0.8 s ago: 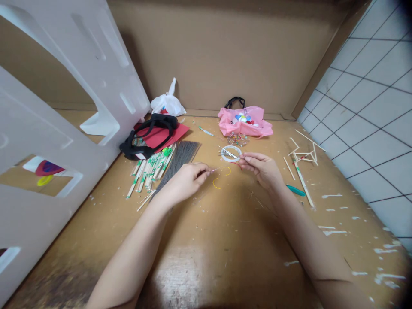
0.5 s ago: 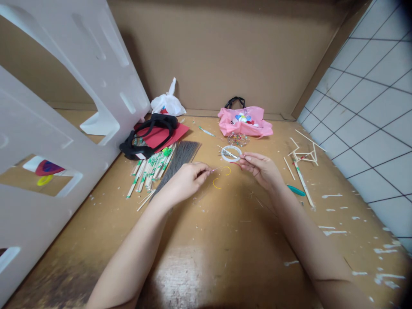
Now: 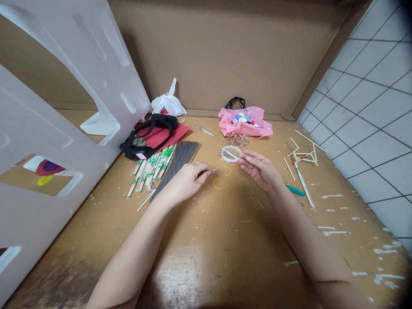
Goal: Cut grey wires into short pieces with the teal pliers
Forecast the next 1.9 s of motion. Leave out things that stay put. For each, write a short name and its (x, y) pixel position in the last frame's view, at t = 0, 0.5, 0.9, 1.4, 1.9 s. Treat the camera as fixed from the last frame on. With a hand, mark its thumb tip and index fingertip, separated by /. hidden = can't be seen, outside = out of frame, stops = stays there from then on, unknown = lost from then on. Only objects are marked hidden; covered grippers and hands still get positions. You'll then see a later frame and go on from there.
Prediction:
thin orange rubber band: (238, 163) (226, 165) (232, 166) (237, 164) (238, 165)
left hand: (210, 172)/(213, 175) (214, 172)/(217, 176) (217, 174)/(220, 177) (211, 168)/(211, 178) (211, 159)/(212, 155)
right hand: (246, 158)/(245, 151) (240, 164)/(237, 160) (247, 158)/(244, 156) (242, 159)/(238, 159) (252, 154)/(250, 152)

